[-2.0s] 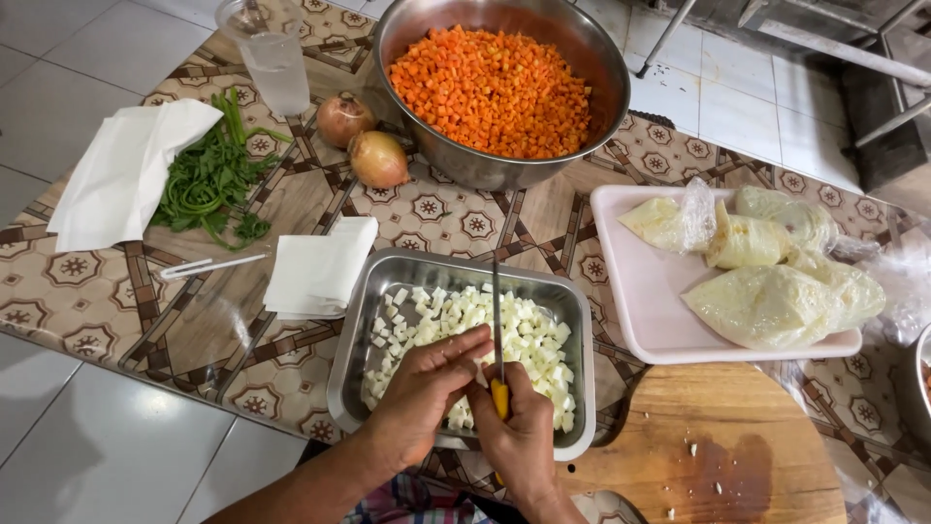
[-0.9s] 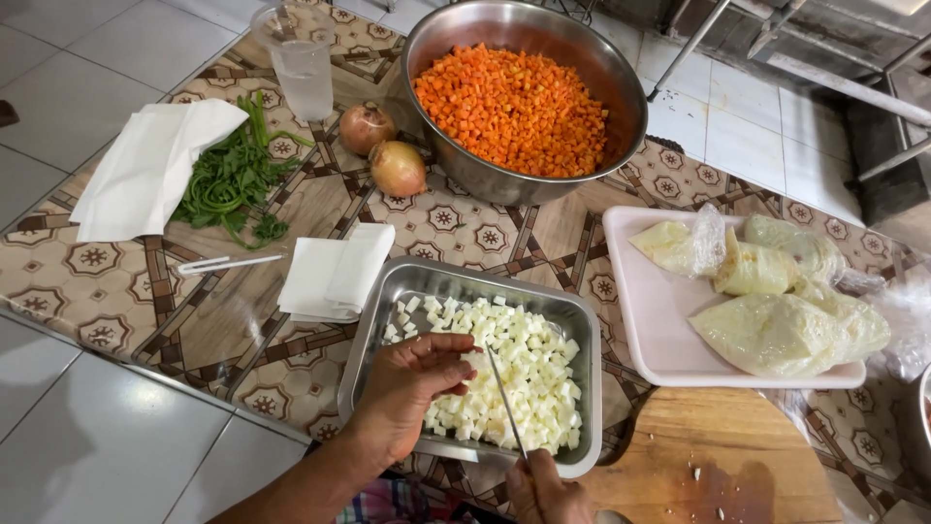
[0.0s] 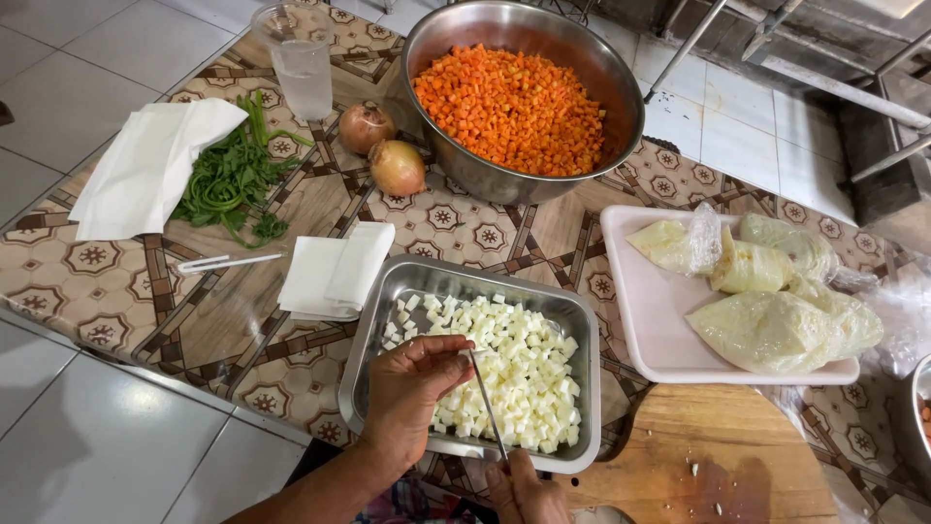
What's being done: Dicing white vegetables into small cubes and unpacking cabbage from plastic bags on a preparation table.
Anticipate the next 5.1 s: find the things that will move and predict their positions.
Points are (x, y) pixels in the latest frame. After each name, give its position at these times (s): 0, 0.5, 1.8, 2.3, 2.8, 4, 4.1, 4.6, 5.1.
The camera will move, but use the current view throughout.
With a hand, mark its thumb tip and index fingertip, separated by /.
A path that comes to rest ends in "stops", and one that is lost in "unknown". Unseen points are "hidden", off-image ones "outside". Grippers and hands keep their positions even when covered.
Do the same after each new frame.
yellow-handled knife: (498, 437) (512, 439) (608, 494) outside outside outside outside outside outside
small white vegetable piece: (464, 352) (443, 346) hidden hidden hidden hidden hidden hidden hidden
left hand: (468, 367)/(465, 342) (447, 355)/(448, 340) (422, 384)/(428, 350) (418, 376)/(426, 339) (419, 378)/(430, 349) (668, 512)/outside (687, 497)/(675, 501) (709, 486)/(709, 487) (630, 425)/(637, 396)
right hand: (489, 467)/(501, 484) (497, 460)/(508, 481) (590, 488)/(600, 495) outside outside outside outside outside outside

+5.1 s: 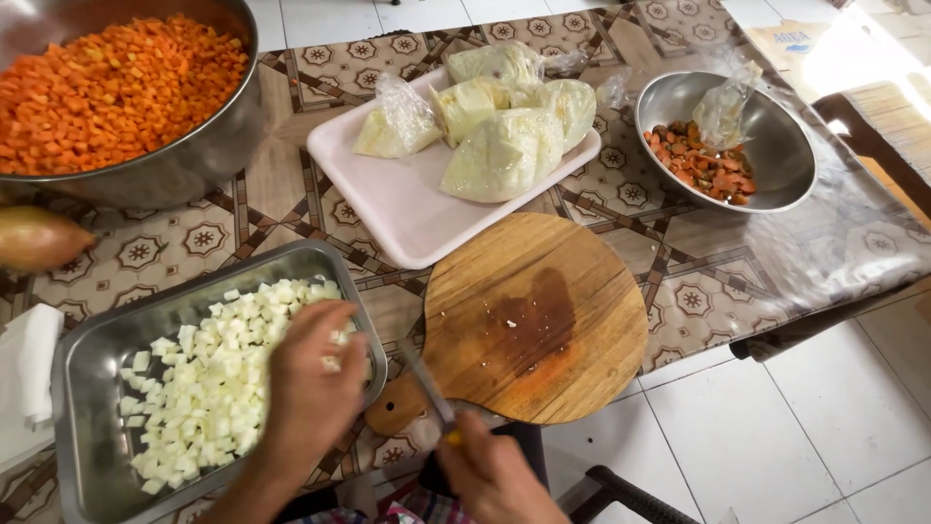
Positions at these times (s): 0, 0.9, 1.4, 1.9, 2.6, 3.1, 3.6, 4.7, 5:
yellow-handled knife: (444, 416) (413, 420) (543, 346) (542, 335) (555, 338) (549, 332) (508, 238) (425, 319) (356, 357)
large cabbage wedge: (502, 156) (502, 156) (502, 156) (515, 147) (483, 169) (431, 183) (413, 181) (211, 364) (166, 337)
clear plastic bag: (502, 156) (502, 156) (502, 156) (515, 147) (483, 169) (431, 183) (413, 181) (206, 356) (162, 331)
steel tray of diced white vegetables: (215, 386) (215, 386) (215, 386) (215, 386) (215, 386) (215, 386) (215, 386) (215, 386) (150, 376)
left hand: (365, 336)/(361, 306) (345, 313)/(342, 296) (454, 240)/(452, 209) (525, 157)/(523, 155) (495, 189)/(457, 122) (407, 192)/(385, 145) (400, 176)/(364, 170) (97, 388)/(160, 312) (28, 368)/(111, 295)
right hand: (437, 447)/(443, 458) (440, 438)/(437, 448) (528, 359)/(550, 380) (531, 347)/(530, 346) (537, 351)/(535, 356) (530, 345)/(529, 349) (487, 261)/(494, 275) (380, 318)/(384, 315) (345, 394)/(329, 362)

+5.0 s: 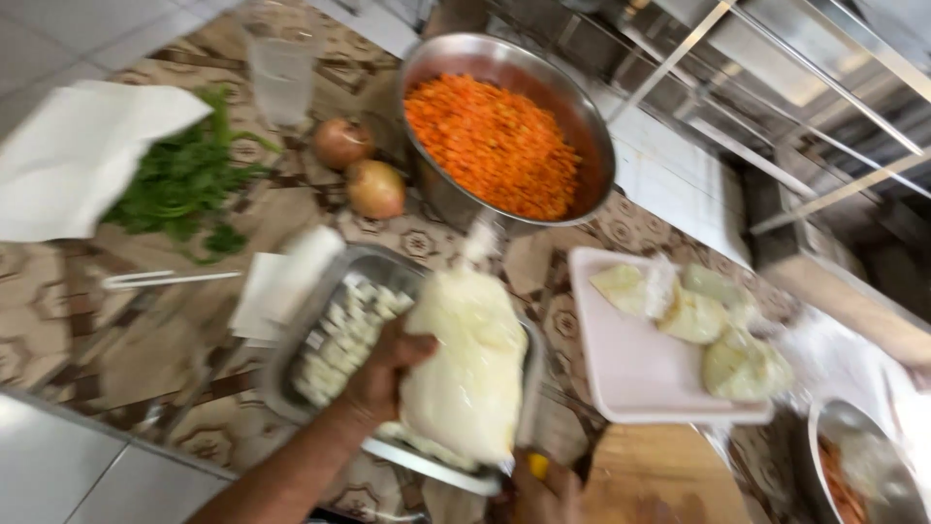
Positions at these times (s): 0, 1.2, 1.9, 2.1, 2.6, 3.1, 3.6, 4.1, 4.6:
yellow-handled knife: (537, 463) (722, 523) outside outside outside outside outside outside (629, 496)
round wooden cutting board: (662, 480) (662, 480) outside outside outside outside outside stops
large cabbage wedge: (465, 364) (588, 469) outside (693, 439) (650, 375) (569, 417) (551, 424) (519, 411) (540, 406)
clear plastic bag: (465, 357) (589, 461) outside (694, 434) (651, 371) (570, 411) (552, 420) (525, 407) (542, 402)
pink foam tray: (666, 342) (666, 342) (666, 342) (666, 342) (668, 345) (616, 373) (615, 405) stops
steel tray of diced white vegetables: (400, 364) (444, 349) stops
left hand: (432, 349)/(471, 315) (560, 442)/(579, 404) outside/(672, 518) (684, 407)/(689, 395) (657, 341)/(627, 336) (569, 375)/(553, 369) (561, 373)/(558, 382) (574, 377)/(576, 368) (601, 344)/(596, 344)
right hand: (504, 485)/(513, 450) (696, 523)/outside outside outside outside outside outside outside (594, 506)/outside

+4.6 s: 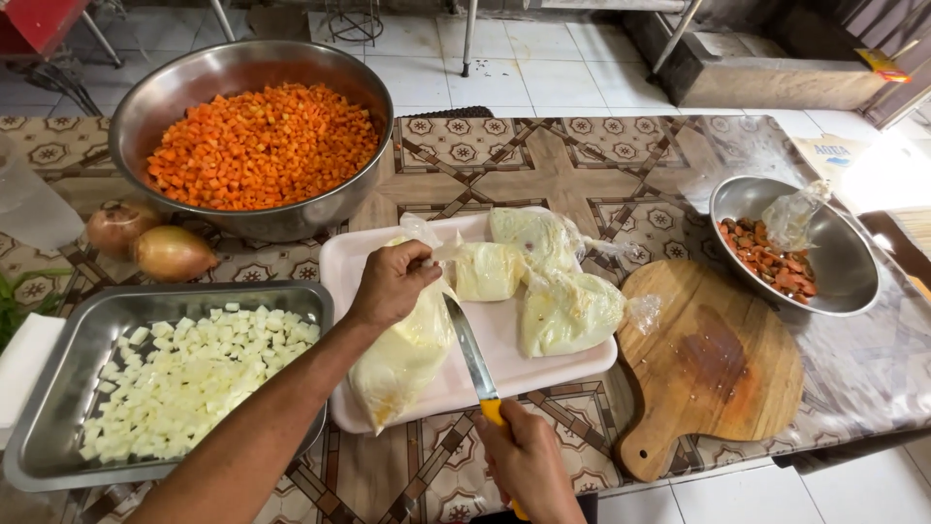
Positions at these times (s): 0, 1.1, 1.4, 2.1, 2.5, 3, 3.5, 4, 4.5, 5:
yellow-handled knife: (486, 393) (490, 339) (510, 353) (506, 342) (531, 374) (537, 380) (544, 387) stops
large cabbage wedge: (402, 357) (414, 368) (428, 367) (433, 361) (426, 348) (423, 348) (415, 361) (410, 357) (409, 360) (425, 314)
clear plastic bag: (402, 352) (414, 368) (429, 367) (433, 361) (426, 348) (423, 349) (418, 358) (410, 357) (410, 360) (413, 368)
left hand: (441, 269)/(433, 273) (473, 302)/(457, 300) (482, 304)/(469, 303) (485, 300)/(479, 308) (482, 285)/(459, 287) (477, 275)/(446, 279) (476, 281)/(464, 284) (474, 272)/(463, 277) (448, 264)/(454, 239) (420, 328)/(424, 342)
right hand: (478, 416)/(497, 445) (482, 360)/(486, 383) (504, 378)/(513, 403) (499, 363)/(509, 390) (533, 391)/(528, 399) (502, 332)/(501, 310) (438, 311)/(448, 298) (447, 319)/(447, 312) (445, 345)/(458, 361) (440, 354)/(443, 364)

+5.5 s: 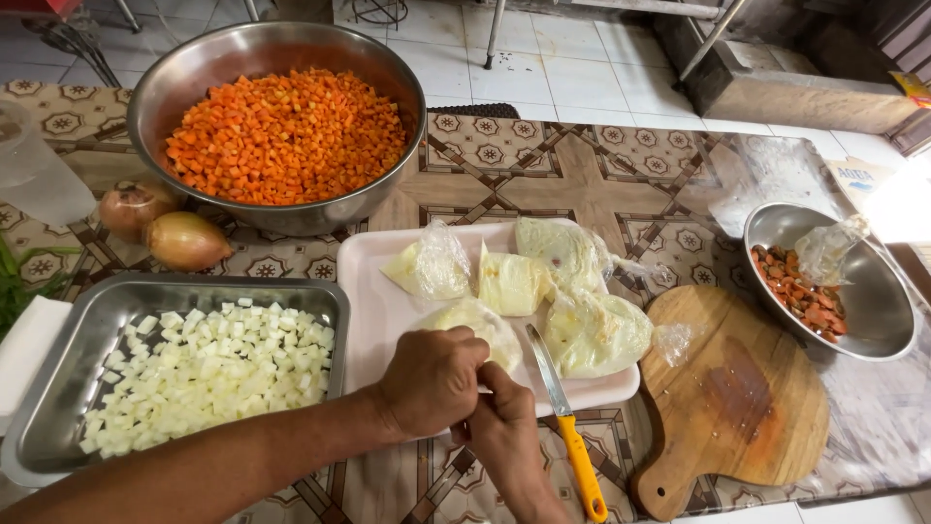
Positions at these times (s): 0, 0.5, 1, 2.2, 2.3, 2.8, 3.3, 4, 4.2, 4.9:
large cabbage wedge: (473, 332) (482, 351) (490, 340) (476, 362) (461, 361) (441, 353) stops
clear plastic bag: (473, 338) (483, 375) (492, 350) (467, 400) (450, 383) (440, 360) (449, 372) (434, 391) (442, 390) (436, 385)
left hand: (466, 364)/(460, 384) (442, 376)/(440, 395) (478, 392)/(468, 399) (441, 392)/(475, 391) (390, 357)/(368, 356) (413, 396)/(431, 352) (433, 399)/(427, 402) (454, 421)/(460, 440) (449, 430)/(463, 430) (438, 408)/(450, 430)
right hand: (474, 402)/(454, 391) (490, 426)/(486, 436) (477, 438)/(480, 392) (495, 443)/(526, 465) (532, 438)/(533, 455) (633, 403)/(612, 405) (505, 441)/(522, 454) (499, 478)/(500, 483) (495, 491)/(489, 493) (464, 414)/(465, 383)

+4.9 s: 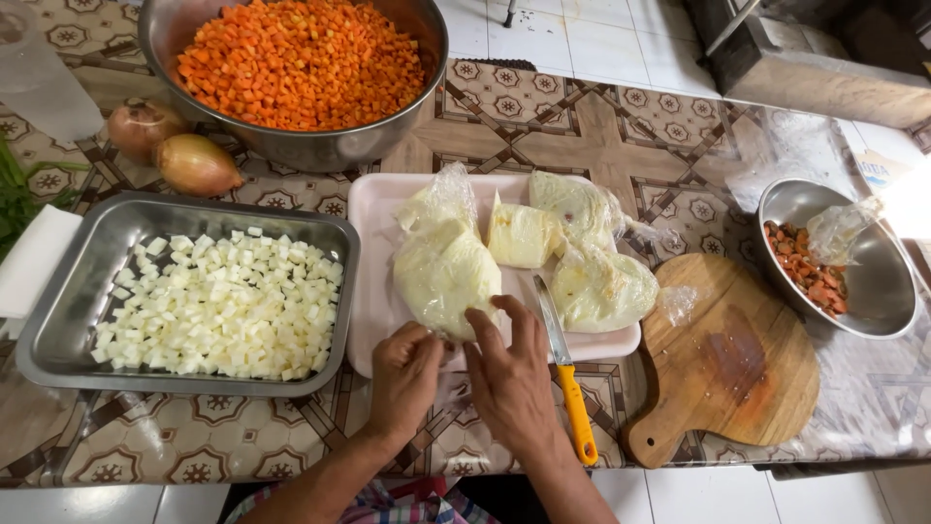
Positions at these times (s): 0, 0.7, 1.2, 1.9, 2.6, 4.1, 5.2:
large cabbage wedge: (448, 277) (456, 280) (497, 301) (540, 307) (539, 305) (449, 310) (449, 310)
clear plastic bag: (441, 313) (446, 276) (461, 288) (499, 286) (421, 247) (473, 218) (458, 218)
left hand: (441, 336)/(451, 358) (435, 262)/(433, 274) (446, 225)/(431, 235) (516, 186)/(519, 206) (408, 181)/(388, 197) (473, 219)/(462, 159) (442, 176)/(435, 193)
right hand: (467, 342)/(470, 312) (484, 311)/(500, 269) (511, 284)/(528, 279) (584, 279)/(554, 259) (578, 256)/(533, 244) (510, 249)/(509, 234) (522, 259)/(519, 243)

